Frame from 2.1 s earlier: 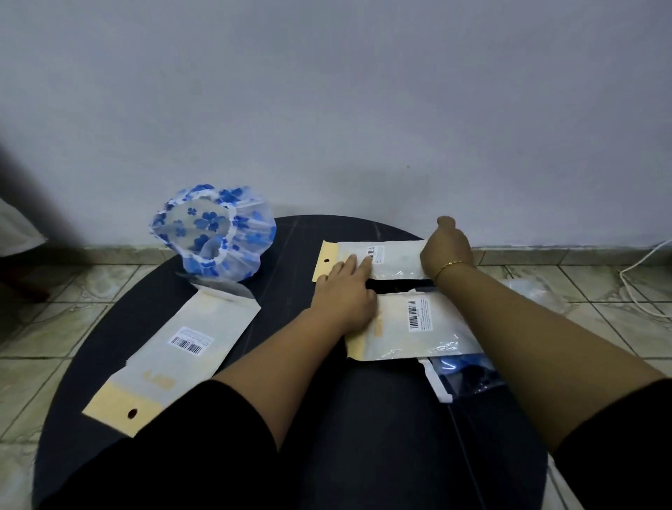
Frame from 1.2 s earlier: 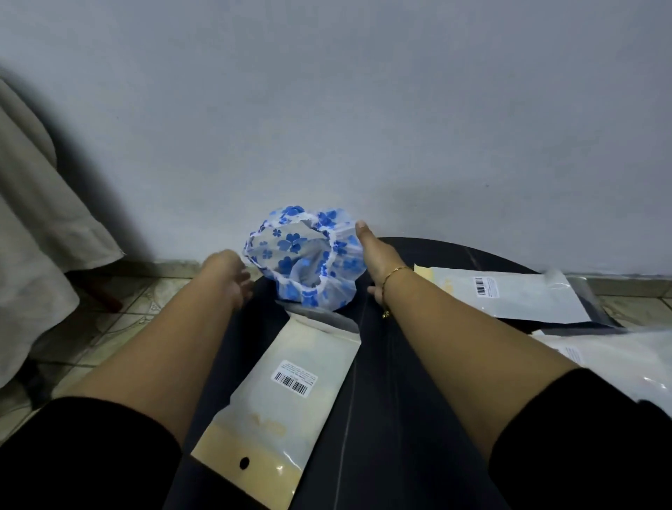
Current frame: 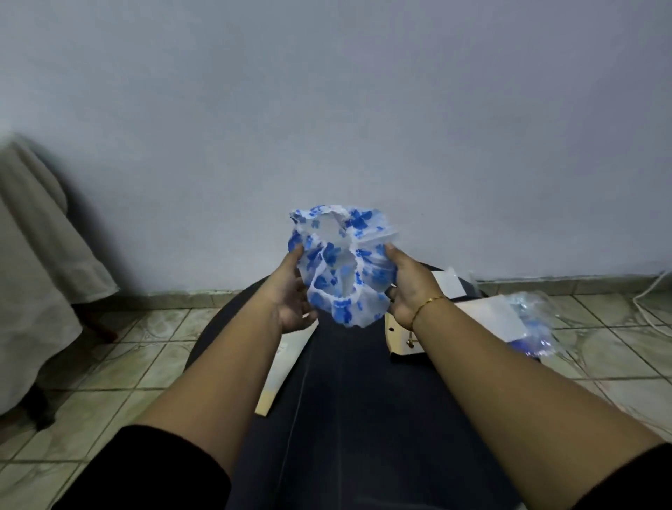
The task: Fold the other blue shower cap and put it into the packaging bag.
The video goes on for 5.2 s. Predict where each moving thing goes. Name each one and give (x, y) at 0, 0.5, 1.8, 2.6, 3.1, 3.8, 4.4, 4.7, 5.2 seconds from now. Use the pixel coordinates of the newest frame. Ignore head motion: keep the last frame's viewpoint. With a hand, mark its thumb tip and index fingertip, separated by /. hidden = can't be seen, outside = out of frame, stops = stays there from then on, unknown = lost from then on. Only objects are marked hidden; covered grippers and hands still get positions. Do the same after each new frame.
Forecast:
blue clover-print shower cap: (342, 264) (381, 406) (376, 450) (384, 451) (415, 498) (396, 495) (387, 435) (395, 469) (399, 476)
left hand: (311, 246)/(328, 273) (289, 394)/(300, 414) (334, 366)/(313, 404) (345, 443)/(343, 391) (341, 377)/(335, 389) (332, 355)/(318, 385) (300, 363)/(289, 384) (347, 388)/(346, 372) outside/(357, 394)
right hand: (380, 245)/(371, 253) (460, 379)/(448, 385) (457, 397)/(463, 434) (477, 383)/(478, 422) (454, 425)/(456, 396) (450, 394)/(457, 389) (467, 436)/(480, 387) (484, 404)/(503, 377) outside/(451, 404)

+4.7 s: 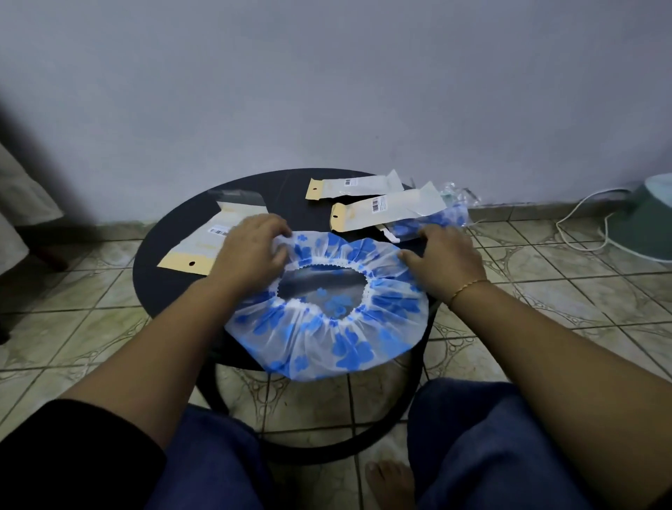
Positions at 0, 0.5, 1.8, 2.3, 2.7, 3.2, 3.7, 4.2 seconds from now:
blue clover-print shower cap: (328, 303) (331, 307) (307, 287) (310, 289) (309, 287) (309, 264) (310, 270) (319, 259)
left hand: (287, 242)/(287, 232) (307, 332)/(300, 259) (306, 332)/(271, 273) (279, 368)/(272, 266) (235, 377)/(243, 291) (222, 271)/(199, 301) (232, 258)/(217, 283) (278, 248)/(275, 235)
right hand: (399, 247)/(418, 231) (368, 325)/(377, 258) (392, 282)/(402, 298) (407, 278)/(419, 266) (395, 337)/(377, 283) (386, 258)/(392, 275) (385, 241)/(394, 254) (376, 225)/(385, 215)

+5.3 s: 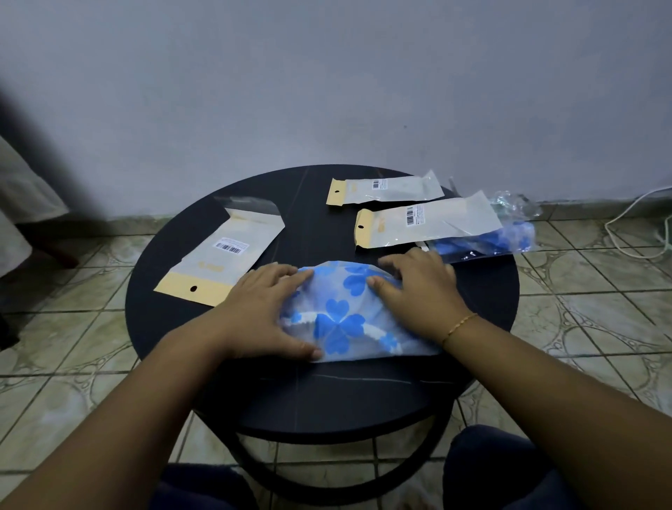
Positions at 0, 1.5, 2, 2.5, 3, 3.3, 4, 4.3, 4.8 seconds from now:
blue clover-print shower cap: (341, 311) (295, 333) (290, 316) (289, 289) (298, 286) (308, 285) (309, 279) stops
left hand: (318, 355)/(313, 266) (262, 336)/(292, 299) (310, 350)/(275, 305) (322, 358)/(315, 342) (322, 346)/(317, 349) (325, 338)/(320, 319) (326, 340)/(319, 336) (322, 315)/(314, 319) (324, 305)/(311, 307)
right hand: (367, 275)/(372, 264) (367, 288)/(363, 263) (308, 299)/(311, 270) (350, 358)/(334, 360) (340, 353)/(328, 314) (339, 326)/(349, 285) (335, 353)/(342, 324) (346, 314)/(342, 303) (346, 303)/(343, 294)

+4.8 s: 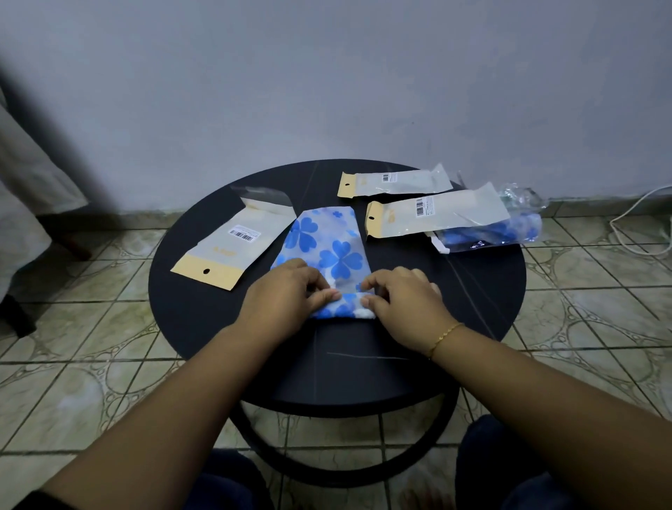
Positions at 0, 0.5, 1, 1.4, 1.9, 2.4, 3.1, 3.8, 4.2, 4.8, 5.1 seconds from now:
blue clover-print shower cap: (328, 263) (330, 265) (336, 269) (339, 269) (339, 266) (341, 275) (345, 273) (344, 279) (343, 263) (336, 264) (322, 268)
left hand: (339, 289)/(327, 291) (336, 322)/(318, 303) (338, 289)/(312, 294) (340, 293)/(320, 290) (331, 305)/(312, 286) (330, 287)/(308, 279) (341, 286)/(329, 284) (345, 293)/(342, 268) (335, 255)/(335, 241) (339, 277)/(327, 240) (302, 289)/(290, 250)
right hand: (361, 288)/(357, 280) (357, 313)/(352, 286) (368, 283)/(368, 287) (366, 290)/(351, 283) (362, 295)/(359, 291) (366, 284)/(368, 283) (365, 285)/(363, 281) (346, 293)/(350, 270) (358, 248)/(367, 268) (338, 272)/(341, 245) (349, 278)/(343, 247)

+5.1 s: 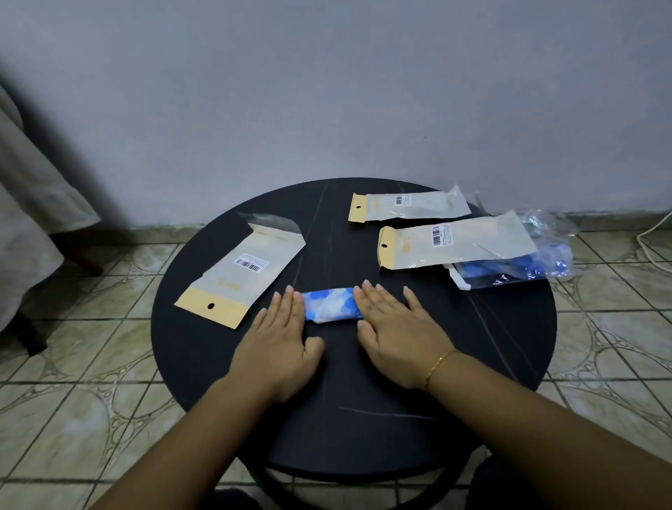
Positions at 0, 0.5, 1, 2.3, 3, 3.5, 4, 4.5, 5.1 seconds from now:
blue clover-print shower cap: (332, 305) (345, 299) (344, 275) (389, 303) (383, 337) (372, 326) (365, 310) (370, 294) hidden
wide white and yellow packaging bag: (243, 273) (243, 273) (243, 273) (282, 282) (290, 271) (328, 262) (331, 263) (342, 267) (326, 286)
left hand: (311, 331)/(298, 283) (352, 301)/(354, 324) (343, 270)/(341, 282) (329, 327)/(289, 298) (315, 318)/(318, 285) (348, 335)/(353, 281) (357, 342)/(358, 291) (356, 352)/(359, 298) (335, 369)/(338, 321)
right hand: (361, 317)/(355, 281) (366, 322)/(364, 297) (355, 303)/(359, 287) (400, 312)/(399, 285) (404, 331)/(394, 314) (386, 316)/(379, 296) (369, 299)/(362, 274) (371, 297)/(391, 271) (379, 330)/(359, 317)

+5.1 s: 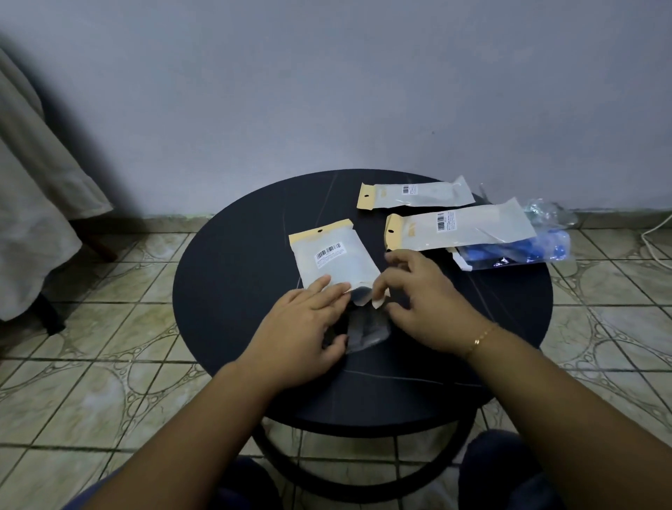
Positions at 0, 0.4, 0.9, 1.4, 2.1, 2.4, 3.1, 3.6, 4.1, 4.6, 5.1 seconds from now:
wide white and yellow packaging bag: (336, 263) (329, 271) (334, 284) (341, 277) (336, 271) (323, 271) (291, 230) (258, 230) (258, 236) stops
white and yellow packaging bag: (459, 226) (459, 226) (459, 226) (459, 226) (459, 226) (459, 226) (459, 226) (459, 226) (393, 241) (364, 261) (371, 265)
left hand: (344, 337)/(346, 297) (338, 340)/(349, 304) (309, 370)/(336, 320) (317, 311)/(316, 309) (323, 305)/(345, 264) (343, 318)/(332, 273) (308, 253)/(286, 229) (288, 243)/(290, 244) (353, 247)/(357, 238) (341, 266)/(355, 241) (337, 289)/(370, 264)
right hand: (384, 303)/(367, 291) (386, 323)/(358, 308) (389, 335)/(368, 301) (381, 301)/(380, 300) (366, 287)/(362, 276) (348, 310)/(344, 274) (301, 275)/(309, 245) (353, 262)/(348, 239) (346, 286)/(340, 261) (389, 289)/(379, 264) (415, 299)/(390, 271)

